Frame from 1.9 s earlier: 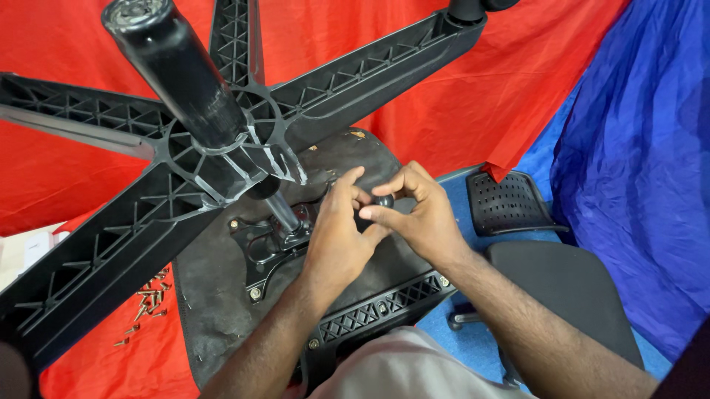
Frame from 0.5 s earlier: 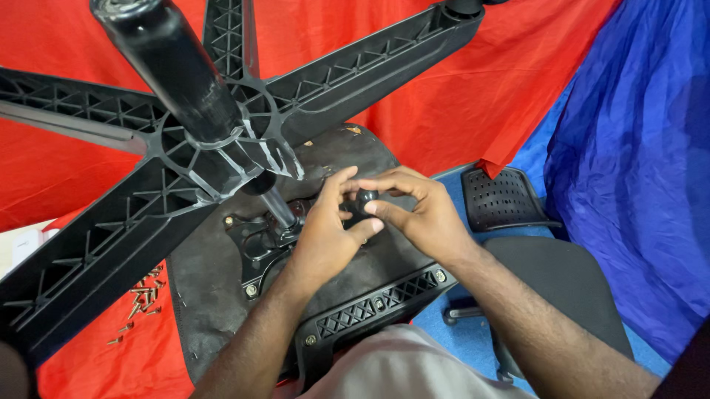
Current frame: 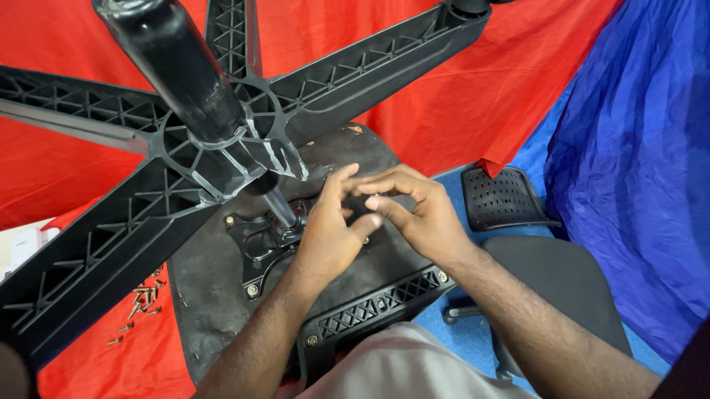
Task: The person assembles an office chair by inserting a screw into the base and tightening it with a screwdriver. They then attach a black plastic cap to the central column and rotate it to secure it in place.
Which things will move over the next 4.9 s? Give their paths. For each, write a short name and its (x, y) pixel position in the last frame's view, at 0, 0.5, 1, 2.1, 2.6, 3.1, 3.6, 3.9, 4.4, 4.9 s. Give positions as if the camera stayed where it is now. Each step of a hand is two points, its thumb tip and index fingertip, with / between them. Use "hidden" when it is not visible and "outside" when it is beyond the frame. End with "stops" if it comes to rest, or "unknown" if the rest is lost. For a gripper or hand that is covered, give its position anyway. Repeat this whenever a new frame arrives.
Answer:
left hand: (374, 220)/(354, 167) (372, 216)/(356, 167) (372, 215)/(357, 166) (380, 215)/(366, 184) (381, 219)/(367, 183) (374, 217)/(360, 175) stops

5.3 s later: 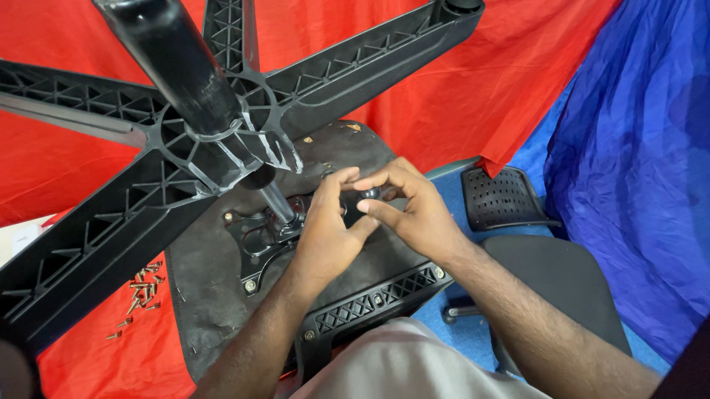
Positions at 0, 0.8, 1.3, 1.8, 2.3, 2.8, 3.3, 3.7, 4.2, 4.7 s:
right hand: (363, 208)/(358, 187) (368, 200)/(360, 177) (369, 194)/(362, 178) (363, 198)/(356, 178) (360, 198)/(360, 174) (355, 201)/(361, 182) (358, 200)/(366, 179) (357, 198)/(367, 177) (361, 197)/(371, 179) (357, 202)/(369, 181)

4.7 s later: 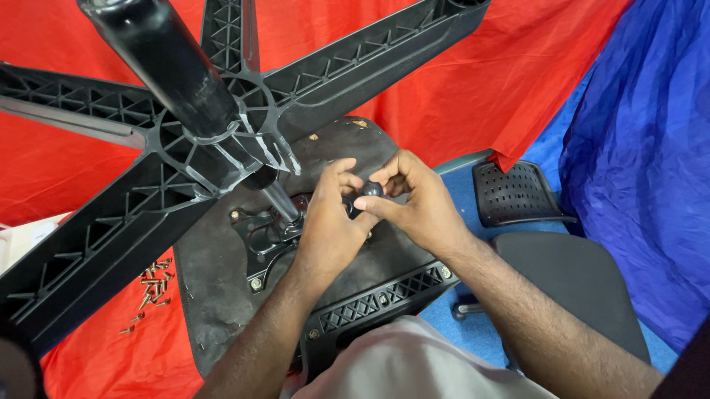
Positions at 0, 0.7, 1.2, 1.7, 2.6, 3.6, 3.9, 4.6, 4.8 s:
right hand: (360, 202)/(372, 181) (370, 200)/(361, 178) (371, 200)/(362, 175) (370, 197)/(359, 173) (372, 205)/(366, 186) (377, 204)/(364, 179) (366, 204)/(373, 179) (377, 198)/(367, 172) (371, 196)/(370, 176)

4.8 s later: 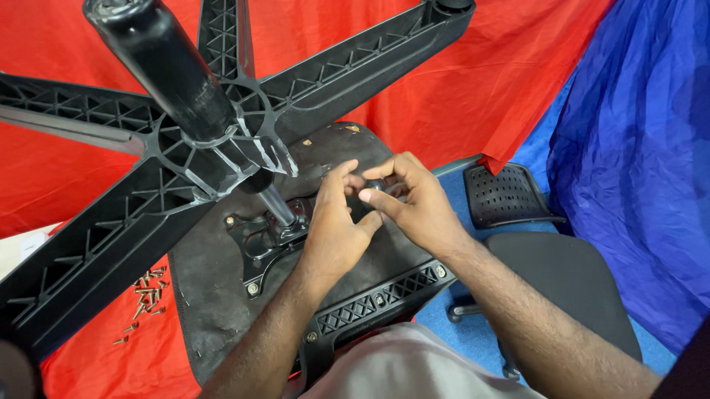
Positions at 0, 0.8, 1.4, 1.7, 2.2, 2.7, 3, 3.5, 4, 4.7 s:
left hand: (379, 214)/(353, 164) (374, 209)/(347, 158) (370, 211)/(343, 159) (363, 203)/(345, 158) (359, 204)/(348, 157) (363, 204)/(347, 158) (372, 210)/(363, 181) (372, 205)/(363, 184) (380, 205)/(363, 183) (375, 207)/(357, 172)

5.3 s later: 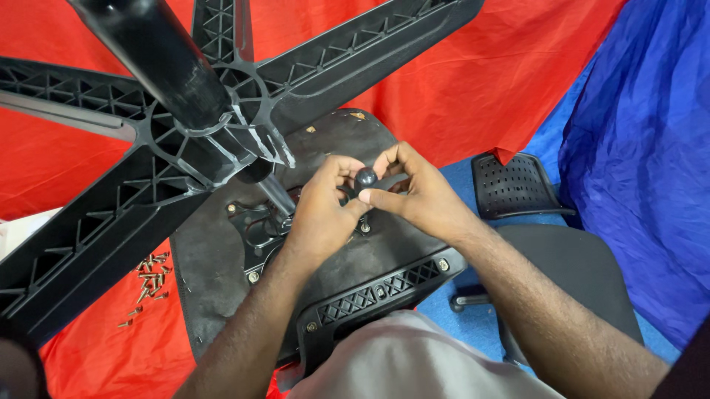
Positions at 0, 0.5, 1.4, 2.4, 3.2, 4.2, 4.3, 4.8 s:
left hand: (374, 200)/(362, 171) (371, 204)/(353, 159) (361, 199)/(352, 148) (364, 202)/(347, 148) (365, 202)/(350, 156) (365, 200)/(347, 153) (360, 202)/(350, 154) (367, 199)/(344, 150)
right hand: (365, 197)/(373, 170) (366, 195)/(374, 169) (365, 190)/(353, 161) (355, 198)/(356, 168) (370, 194)/(344, 168) (361, 193)/(355, 166) (367, 190)/(350, 167) (365, 192)/(359, 165)

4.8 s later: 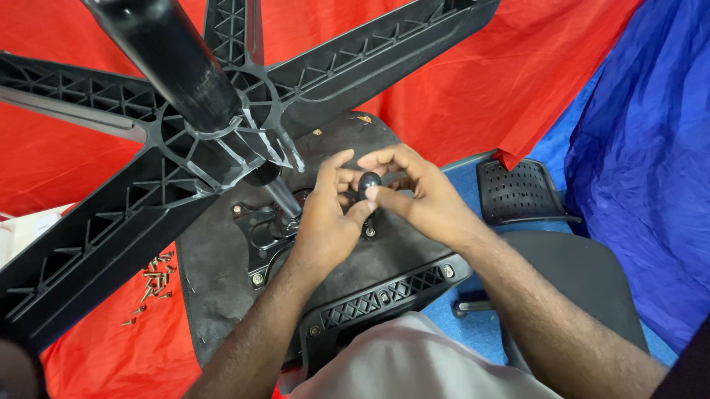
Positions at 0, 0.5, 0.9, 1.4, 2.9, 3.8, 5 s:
left hand: (373, 202)/(351, 153) (370, 210)/(345, 155) (376, 209)/(342, 153) (370, 204)/(345, 147) (377, 205)/(363, 182) (380, 214)/(358, 187) (377, 210)/(350, 169)
right hand: (371, 196)/(366, 169) (365, 206)/(367, 176) (363, 209)/(371, 180) (371, 195)/(363, 173) (372, 197)/(364, 171) (361, 207)/(367, 184) (360, 205)/(365, 181)

